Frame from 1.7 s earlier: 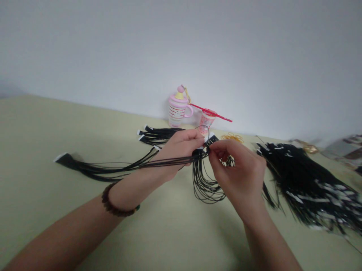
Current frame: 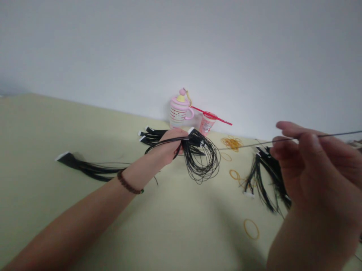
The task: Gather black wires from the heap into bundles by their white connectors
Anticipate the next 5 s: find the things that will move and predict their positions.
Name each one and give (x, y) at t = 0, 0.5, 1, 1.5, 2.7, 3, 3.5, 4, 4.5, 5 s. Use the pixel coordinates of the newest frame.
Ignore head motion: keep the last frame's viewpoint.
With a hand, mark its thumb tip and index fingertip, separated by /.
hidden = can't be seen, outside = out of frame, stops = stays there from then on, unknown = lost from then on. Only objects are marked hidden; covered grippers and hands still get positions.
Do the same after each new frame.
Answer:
black wire bundle with white connectors: (192, 160) (193, 161) (192, 162) (196, 170) (201, 173) (198, 171) (194, 176) (251, 189) (244, 164) (169, 175)
left hand: (193, 136)/(191, 137) (196, 133)/(193, 137) (196, 131)/(192, 138) (202, 138)/(199, 147) (206, 143)/(204, 153) (203, 135)/(201, 145) (201, 142)/(199, 147) (229, 202)/(211, 181) (204, 155)/(228, 148) unknown
right hand: (300, 140)/(297, 136) (212, 154)/(214, 162) (212, 154)/(213, 161) (213, 151)/(210, 152) (212, 152)/(209, 155) (213, 150)/(211, 152) (218, 151)/(213, 145) (344, 134)/(347, 125) (328, 141)/(322, 138) (232, 159)/(228, 158)

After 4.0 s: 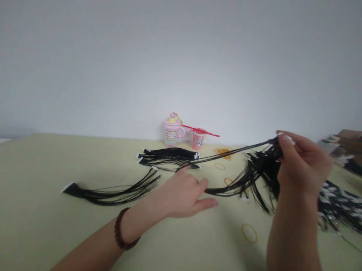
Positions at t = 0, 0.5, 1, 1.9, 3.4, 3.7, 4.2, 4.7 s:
black wire bundle with white connectors: (232, 188) (224, 169) (168, 191) (173, 260) outside outside outside outside
left hand: (215, 202)/(203, 189) (190, 165)/(205, 158) unknown
right hand: (282, 136)/(284, 130) (282, 141)/(280, 139) (222, 168)/(220, 166) (201, 183)/(197, 186) (198, 208)/(199, 213) (198, 214)/(197, 214) (195, 213)/(194, 213) (200, 211)/(193, 211)

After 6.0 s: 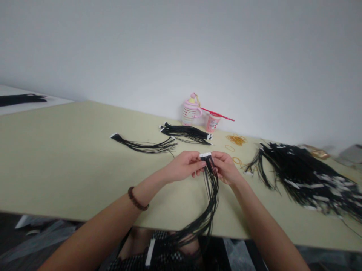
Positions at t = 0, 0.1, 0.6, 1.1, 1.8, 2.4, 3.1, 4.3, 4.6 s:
black wire bundle with white connectors: (208, 213) (209, 214) (212, 218) (213, 219) (216, 218) (212, 217) (211, 218) (207, 219) (203, 218)

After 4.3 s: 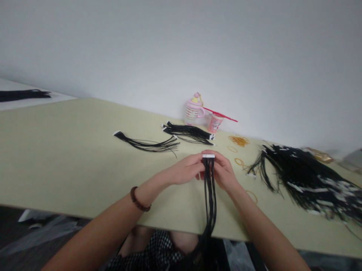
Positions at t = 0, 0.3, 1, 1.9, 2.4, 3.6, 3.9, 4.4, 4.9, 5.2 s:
left hand: (207, 167)/(212, 169) (211, 160)/(206, 168) (210, 162)/(206, 172) (215, 164)/(211, 176) (215, 165)/(212, 180) (215, 167)/(211, 182) (214, 168)/(211, 184) (215, 169)/(211, 184) (215, 169)/(211, 179) (214, 167)/(210, 179)

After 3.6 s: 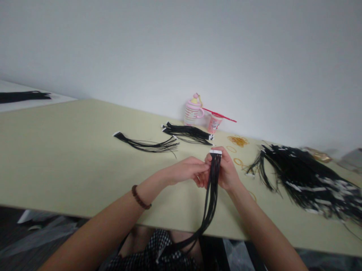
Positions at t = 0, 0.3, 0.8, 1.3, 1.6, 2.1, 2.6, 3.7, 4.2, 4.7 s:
left hand: (214, 167)/(210, 181) (213, 167)/(210, 183) (214, 168)/(210, 183) (214, 168)/(210, 179) (213, 166)/(209, 179) (213, 167)/(209, 178) (212, 167)/(208, 179) (207, 160)/(208, 160) (207, 161)/(207, 161) (203, 162)/(203, 162)
right hand: (215, 157)/(214, 152) (216, 157)/(215, 153) (214, 162)/(216, 153) (214, 161)/(214, 154) (212, 161)/(211, 157) (212, 161)/(213, 157) (213, 160)/(213, 157) (209, 164)/(205, 160) (209, 164)/(206, 161) (205, 165)/(204, 163)

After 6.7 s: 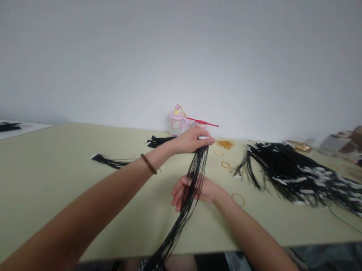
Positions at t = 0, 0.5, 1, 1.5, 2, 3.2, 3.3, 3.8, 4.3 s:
black wire bundle with white connectors: (184, 213) (194, 157) (187, 156) (183, 162) (183, 166) (183, 167) (183, 168) (183, 166) (183, 164)
left hand: (215, 142)/(211, 147) (206, 96)/(203, 103) (189, 106)/(186, 111) (180, 120)/(178, 125) (177, 128)/(175, 134) (177, 130)/(174, 132) stops
right hand: (183, 179)/(174, 194) (172, 185)/(172, 217) (174, 188)/(177, 208) (173, 191)/(171, 206) (177, 188)/(171, 208) (176, 191)/(169, 211) (177, 192)/(171, 206) (173, 191)/(170, 207) (173, 183)/(175, 203)

